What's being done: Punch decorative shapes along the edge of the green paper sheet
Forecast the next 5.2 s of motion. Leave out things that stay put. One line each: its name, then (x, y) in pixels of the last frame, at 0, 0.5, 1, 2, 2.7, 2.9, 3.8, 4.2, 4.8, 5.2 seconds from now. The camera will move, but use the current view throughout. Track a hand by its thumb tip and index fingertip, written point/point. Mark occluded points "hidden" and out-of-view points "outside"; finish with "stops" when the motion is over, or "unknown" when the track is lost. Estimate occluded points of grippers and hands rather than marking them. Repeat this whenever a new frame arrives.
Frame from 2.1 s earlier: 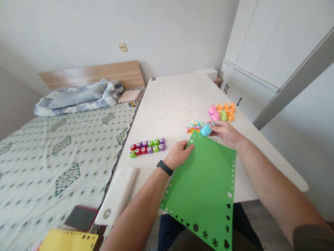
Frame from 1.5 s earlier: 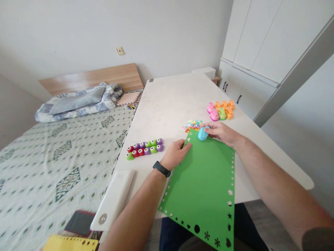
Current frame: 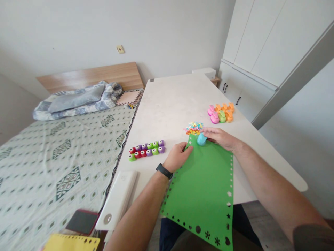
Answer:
blue craft punch: (201, 139) (202, 140) (203, 139) (204, 139) (204, 140) (204, 138) (216, 123) (213, 123) (207, 125) (207, 126)
right hand: (203, 134)/(200, 134) (202, 138)/(198, 135) (203, 137)/(201, 135) (203, 136)/(202, 134) (203, 134)/(202, 134) (203, 135)/(202, 133) (218, 117)/(217, 117) (216, 119)/(215, 117) (207, 129)/(209, 118) (207, 132)/(207, 121)

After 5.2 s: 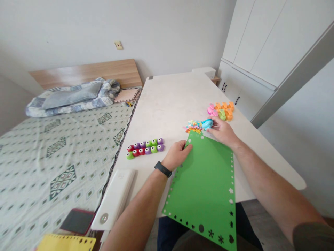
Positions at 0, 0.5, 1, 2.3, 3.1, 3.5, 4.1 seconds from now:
blue craft punch: (207, 124) (207, 126) (211, 121) (217, 118) (238, 118) (237, 117) (235, 117)
right hand: (207, 131)/(207, 119) (207, 132)/(207, 120) (218, 116)/(211, 120) (223, 112)/(216, 120) (237, 111)/(237, 115) unknown

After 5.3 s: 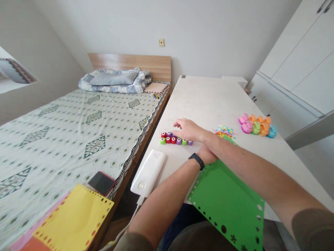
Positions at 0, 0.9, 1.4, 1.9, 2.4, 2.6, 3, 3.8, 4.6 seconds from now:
green paper sheet: hidden hidden (229, 193) (231, 185) (234, 186) (235, 187) (235, 189) stops
small red craft punch: (164, 135) (163, 130) (190, 119) (242, 136) (242, 136) (242, 135) (240, 136) (237, 136) (235, 139)
right hand: (173, 132)/(174, 127) (163, 135)/(164, 134) (191, 119)/(192, 117) (243, 141)/(238, 133) (242, 139)/(237, 135) (242, 138)/(237, 132) (240, 140)/(234, 132) (238, 138)/(233, 133) (235, 138)/(230, 136)

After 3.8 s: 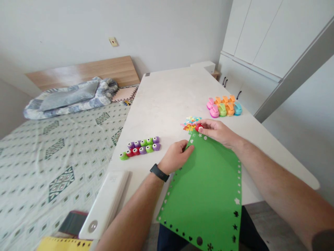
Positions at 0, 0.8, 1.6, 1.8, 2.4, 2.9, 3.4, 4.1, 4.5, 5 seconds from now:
right hand: (199, 130)/(196, 125) (196, 132)/(193, 130) (196, 134)/(193, 132) stops

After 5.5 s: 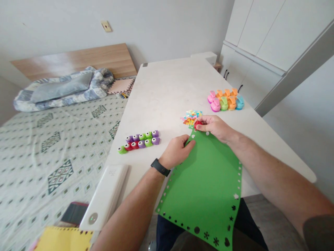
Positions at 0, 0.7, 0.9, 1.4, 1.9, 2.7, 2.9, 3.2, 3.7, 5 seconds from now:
left hand: (195, 141)/(188, 148) (195, 136)/(193, 139) (194, 136)/(193, 140) (194, 136)/(193, 140) (194, 136)/(193, 140) (199, 133)/(193, 134) (204, 134)/(197, 130) (203, 135)/(198, 130) (200, 139)/(195, 132) (197, 139)/(194, 139)
right hand: (194, 128)/(195, 127) (193, 130)/(193, 129) (193, 130)/(193, 129) (195, 126)/(193, 126) (193, 130)/(192, 129) (193, 132)/(193, 129) (197, 136)/(191, 131) (197, 136)/(191, 132) (192, 135)/(190, 132) (196, 119)/(193, 125)

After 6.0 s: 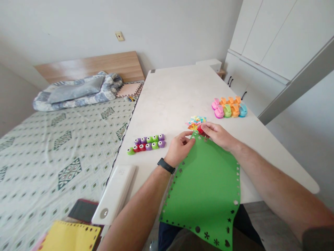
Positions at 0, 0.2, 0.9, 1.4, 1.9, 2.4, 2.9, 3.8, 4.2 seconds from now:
small red craft punch: (201, 130) (205, 126) (209, 129) hidden hidden hidden hidden (212, 126) (216, 122)
left hand: (197, 139)/(195, 135) (196, 139)/(194, 136) (195, 138)/(194, 140) (199, 142)/(198, 143) (201, 142)/(199, 139) (198, 141)/(199, 140) (198, 140)/(197, 139) (193, 140)/(192, 138) (192, 140)/(191, 138)
right hand: (202, 126)/(197, 130) (204, 124)/(203, 126) (208, 125)/(211, 122) (201, 137)/(198, 137) (201, 139)/(201, 140) (199, 138)/(200, 140) (201, 130)/(201, 133) (212, 126)/(213, 125) (217, 120)/(216, 122)

